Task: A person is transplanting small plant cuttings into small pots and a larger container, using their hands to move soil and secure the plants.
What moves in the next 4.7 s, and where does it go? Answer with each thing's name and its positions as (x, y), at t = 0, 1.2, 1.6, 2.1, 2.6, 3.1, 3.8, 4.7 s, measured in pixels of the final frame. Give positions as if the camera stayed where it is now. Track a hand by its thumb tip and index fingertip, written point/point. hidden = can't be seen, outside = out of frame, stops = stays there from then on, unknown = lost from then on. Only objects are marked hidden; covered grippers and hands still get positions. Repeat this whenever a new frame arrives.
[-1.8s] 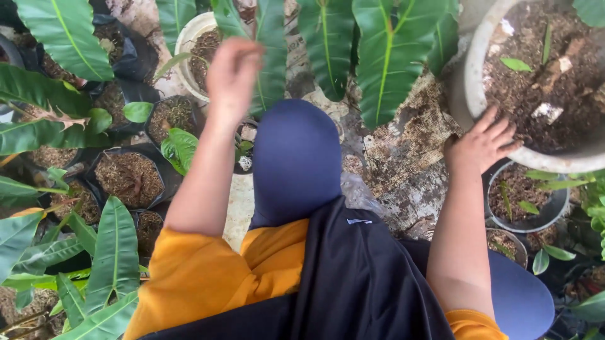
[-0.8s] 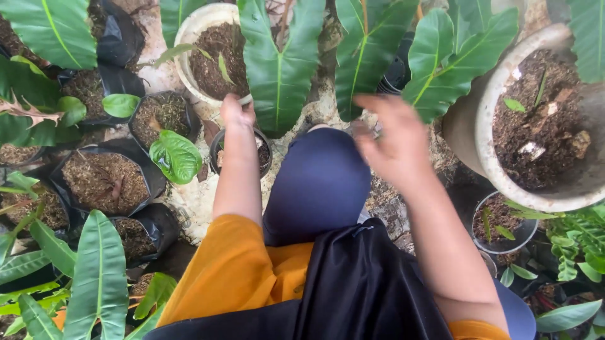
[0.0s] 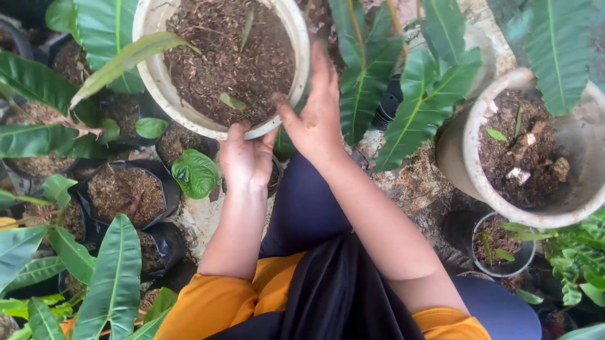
small white plant pot: (223, 55) (429, 220) (412, 211) (403, 206) (410, 198) stops
small green leaf cutting: (496, 134) (496, 134) (496, 134) (496, 134) (496, 134) (496, 134) (496, 134) (520, 149)
left hand: (248, 124)/(243, 128) (385, 228)/(372, 222) (376, 211)/(365, 193) (374, 192)/(370, 174) (380, 187)/(381, 167) (418, 173)/(421, 170) (464, 152)/(476, 135) (463, 151)/(474, 137)
right hand: (277, 99)/(318, 43) (460, 257)/(468, 253) (428, 247)/(434, 251) (410, 240)/(411, 248) (422, 229)/(429, 230) (451, 228)/(452, 226) (489, 152)/(495, 144) (529, 155)/(532, 152)

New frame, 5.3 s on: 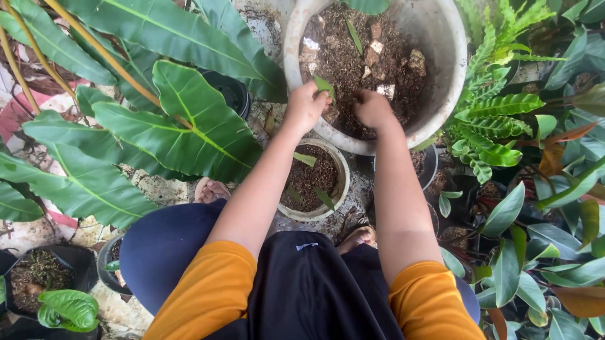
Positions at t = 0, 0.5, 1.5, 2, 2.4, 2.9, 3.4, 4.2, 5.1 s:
small green leaf cutting: (324, 87) (324, 88) (327, 92) (327, 96) (340, 133) (311, 222) (298, 202) (300, 200) hidden
handful of soil: hidden hidden hidden (381, 96) (387, 108) (375, 169) (337, 208) (314, 195) (313, 193)
left hand: (327, 94)/(329, 92) (327, 94)/(331, 92) (330, 100)/(333, 99) (331, 103)/(334, 99) (340, 145)/(342, 140) (309, 227)/(311, 224) (299, 205)/(300, 202) stops
right hand: (354, 105)/(350, 96) (338, 110)/(347, 94) (353, 118)/(357, 102) (372, 102)/(377, 93) (389, 96)/(398, 92) (377, 165)/(382, 154) (337, 201)/(344, 199) (309, 204)/(315, 193) (312, 201)/(314, 191)

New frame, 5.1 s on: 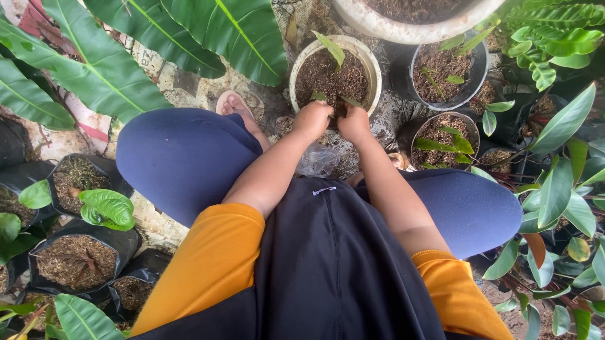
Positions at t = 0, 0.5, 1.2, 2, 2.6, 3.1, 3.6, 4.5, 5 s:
left hand: (328, 119)/(328, 118) (328, 119)/(332, 115) (328, 121)/(331, 114) (320, 114)/(322, 115) (318, 129)/(320, 135) (314, 132)/(315, 135) (360, 88)/(367, 88) (348, 6)/outside (345, 10)/outside
right hand: (338, 118)/(341, 109) (337, 119)/(333, 107) (332, 122)/(337, 112) (329, 120)/(332, 115) (344, 131)/(339, 129) (344, 129)/(342, 128) (372, 107)/(371, 101) outside outside

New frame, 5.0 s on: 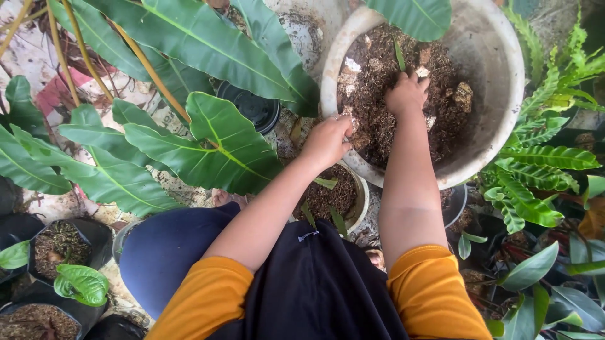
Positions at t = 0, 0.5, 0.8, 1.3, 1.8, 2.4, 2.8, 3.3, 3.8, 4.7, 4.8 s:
narrow green leaf cutting: (399, 56) (418, 91) (391, 151) (369, 123) (360, 121) (362, 126) (363, 126) (365, 126) (366, 127) (368, 119) (374, 123)
left hand: (350, 151)/(347, 138) (352, 149)/(350, 137) (358, 153)/(360, 137) (366, 141)/(370, 134) (362, 129)/(365, 122) (364, 130)/(367, 123) (366, 131)/(367, 124) (365, 134)/(367, 124) (369, 134)/(371, 125) (366, 131)/(370, 123) (370, 135)/(370, 124)
right hand: (388, 92)/(400, 83) (437, 121)/(436, 105) (416, 173)/(412, 161) (426, 159)/(427, 148) (380, 103)/(384, 88) (358, 109)/(375, 94) (359, 112)/(372, 99) (375, 115)/(381, 108) (385, 124)/(391, 115) (427, 135)/(436, 129) (431, 138)/(441, 134)

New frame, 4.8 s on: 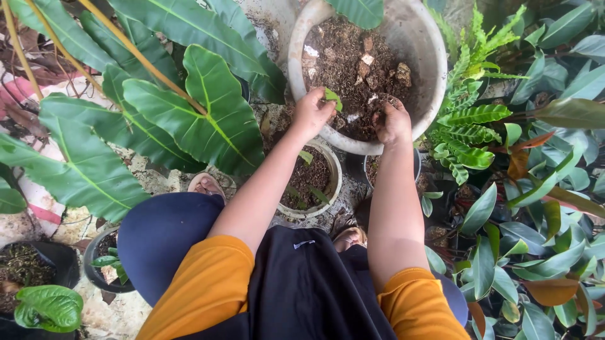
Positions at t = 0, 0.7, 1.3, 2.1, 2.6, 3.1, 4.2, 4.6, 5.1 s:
narrow green leaf cutting: (333, 98) (339, 174) (322, 172) (344, 168) (347, 141) (339, 167) (321, 173) stops
handful of soil: (385, 110) (366, 169) (350, 174) (396, 140) (384, 117) (367, 170) (324, 163) (326, 167) hidden
left hand: (332, 102)/(331, 94) (338, 183)/(342, 177) (320, 174)/(322, 172) (343, 171)/(345, 171) (347, 146)/(348, 145) (337, 174)/(339, 169) (318, 175)/(320, 173) (316, 175)/(318, 173) (313, 171)/(314, 173)
right hand: (382, 104)/(389, 99) (364, 168)/(371, 161) (348, 173)/(354, 165) (396, 136)/(399, 129) (383, 111)/(388, 105) (369, 165)/(373, 153) (315, 164)/(322, 158) (322, 172)/(326, 166) (325, 175)/(327, 169)

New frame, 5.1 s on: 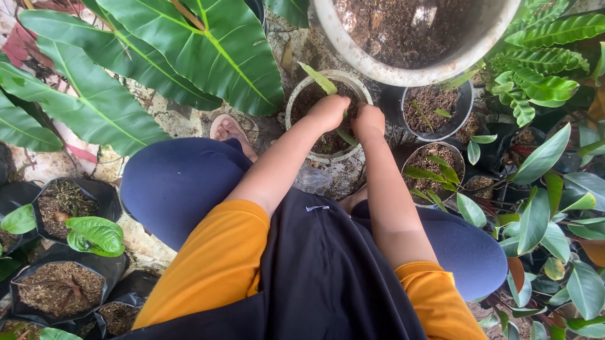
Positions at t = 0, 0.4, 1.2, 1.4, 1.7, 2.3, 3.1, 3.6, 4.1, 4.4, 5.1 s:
narrow green leaf cutting: (345, 112) (347, 115) (346, 116) (347, 117) (348, 118) (347, 121) (345, 123) stops
left hand: (339, 113)/(340, 116) (340, 117)/(342, 118) (342, 121)/(343, 119) (342, 120)/(344, 119) (341, 123)/(342, 121) (341, 126)/(342, 124) (327, 125)/(330, 121) (330, 128)/(334, 123) stops
right hand: (353, 119)/(356, 112) (354, 117)/(356, 112) (354, 125)/(353, 121) (355, 124)/(356, 120) (347, 128)/(351, 123) (346, 128)/(352, 121) (343, 128)/(346, 119) (347, 127)/(348, 122) (350, 126)/(349, 124) (358, 120)/(356, 114) (348, 124)/(346, 120)

